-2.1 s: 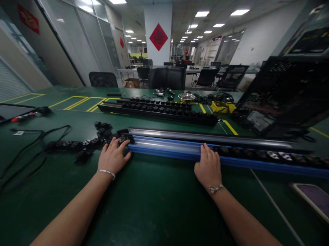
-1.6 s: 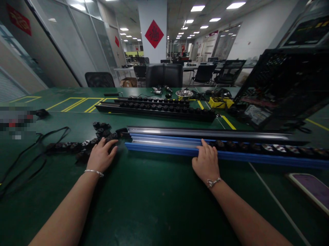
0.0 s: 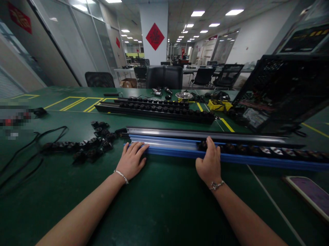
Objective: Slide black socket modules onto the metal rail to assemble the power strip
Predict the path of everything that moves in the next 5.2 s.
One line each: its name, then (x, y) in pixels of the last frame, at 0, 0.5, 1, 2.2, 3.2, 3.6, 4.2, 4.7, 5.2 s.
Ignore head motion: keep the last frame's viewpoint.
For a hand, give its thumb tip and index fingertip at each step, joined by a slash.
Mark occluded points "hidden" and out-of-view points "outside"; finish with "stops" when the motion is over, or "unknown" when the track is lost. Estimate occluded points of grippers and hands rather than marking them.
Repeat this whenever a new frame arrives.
black socket module: (203, 146) (197, 145) (181, 143) (173, 143) (147, 140) (140, 139) (127, 138) (102, 139) hidden
left hand: (144, 157)/(149, 145) (143, 157)/(148, 145) (144, 157)/(149, 145) (177, 158)/(180, 142) (150, 153)/(153, 140) (144, 153)/(146, 139) (136, 149)/(133, 137) (113, 143)/(110, 137) (114, 146)/(113, 147)
right hand: (202, 157)/(207, 137) (203, 157)/(202, 146) (193, 161)/(186, 146) (193, 159)/(189, 144) (195, 158)/(191, 147) (195, 158)/(191, 147) (195, 158)/(191, 147) (195, 158)/(193, 147) (201, 152)/(200, 141)

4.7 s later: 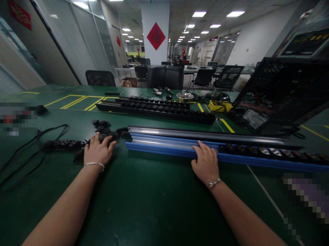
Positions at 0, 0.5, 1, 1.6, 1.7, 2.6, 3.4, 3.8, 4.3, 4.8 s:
black socket module: (223, 148) (223, 148) (228, 148) (223, 147) (223, 147) (214, 146) (206, 146) (202, 146) (197, 145) (192, 145)
left hand: (115, 142)/(112, 136) (116, 145)/(114, 146) (145, 150)/(147, 143) (162, 148)/(159, 137) stops
right hand: (196, 158)/(194, 147) (202, 152)/(202, 141) (224, 149)/(232, 139) (222, 149)/(226, 141) (221, 149)/(226, 140) (213, 149)/(216, 142) (205, 152)/(208, 141) (202, 153)/(206, 142) (198, 155)/(200, 143) (193, 156)/(195, 144)

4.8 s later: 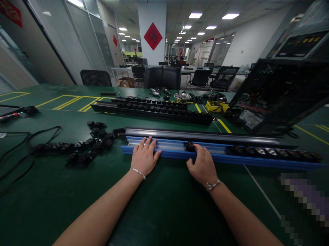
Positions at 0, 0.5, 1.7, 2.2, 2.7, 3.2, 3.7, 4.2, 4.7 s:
black socket module: (190, 146) (186, 146) (171, 144) (165, 144) (162, 143) (157, 143) (149, 142) (140, 141) (133, 140)
right hand: (190, 158)/(192, 145) (188, 159)/(188, 146) (179, 158)/(173, 144) (176, 158)/(167, 145) (179, 160)/(168, 144) (189, 159)/(185, 143) stops

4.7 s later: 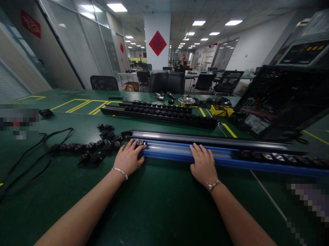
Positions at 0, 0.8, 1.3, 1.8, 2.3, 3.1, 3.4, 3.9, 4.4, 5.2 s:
black socket module: (140, 143) (127, 142) (105, 145) hidden hidden hidden hidden hidden hidden hidden
black socket module: (236, 154) (236, 154) (236, 154) (239, 155) (242, 155) (237, 154) (232, 154) (226, 153) (224, 153) (216, 152)
left hand: (142, 156)/(145, 146) (132, 154)/(131, 145) (111, 147)/(106, 140) (129, 149)/(127, 138) (159, 154)/(157, 143) (158, 155)/(156, 146) (158, 155)/(156, 147) unknown
right hand: (195, 162)/(190, 147) (195, 162)/(191, 147) (195, 162)/(191, 147) (223, 151)/(232, 142) (238, 154)/(246, 151) (233, 154)/(239, 152) (228, 154)/(234, 151) (224, 154)/(228, 151) (219, 154)/(224, 151) (213, 153)/(217, 150)

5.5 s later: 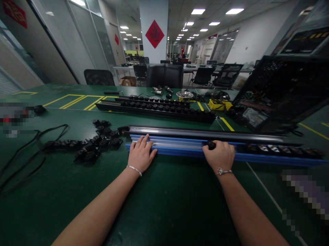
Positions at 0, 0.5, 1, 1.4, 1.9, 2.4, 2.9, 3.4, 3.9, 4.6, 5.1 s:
black socket module: (211, 145) (203, 145) (195, 144) (191, 144) (190, 143) (183, 143) (174, 143) (173, 142) (167, 141) (154, 140) (145, 139)
left hand: (155, 149)/(154, 143) (155, 149)/(154, 143) (155, 149)/(154, 143) (155, 149)/(154, 143) (156, 149)/(154, 143) (155, 149)/(154, 142) (167, 159)/(172, 146) (175, 157)/(180, 140) (169, 155)/(173, 142) (157, 153)/(161, 141) (148, 152)/(151, 140)
right hand: (208, 146)/(212, 143) (201, 145)/(204, 144) (191, 144)/(195, 143) (189, 145)/(193, 144) (186, 148)/(192, 147) (180, 152)/(186, 144) (175, 156)/(178, 141) (181, 155)/(179, 141) (184, 155)/(182, 140) stops

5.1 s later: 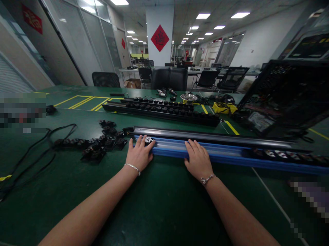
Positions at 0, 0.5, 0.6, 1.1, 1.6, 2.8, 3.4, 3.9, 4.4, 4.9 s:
black socket module: (149, 140) (140, 140) (138, 140) (131, 140) (114, 138) hidden hidden hidden hidden hidden
black socket module: (252, 153) (252, 153) (252, 153) (252, 153) (252, 153) (242, 151) (235, 150) (227, 150) (215, 148) (204, 147)
left hand: (151, 153)/(155, 141) (143, 152)/(145, 140) (141, 152)/(143, 140) (137, 152)/(137, 140) (118, 141)/(113, 132) (159, 148)/(156, 137) (159, 148)/(155, 137) unknown

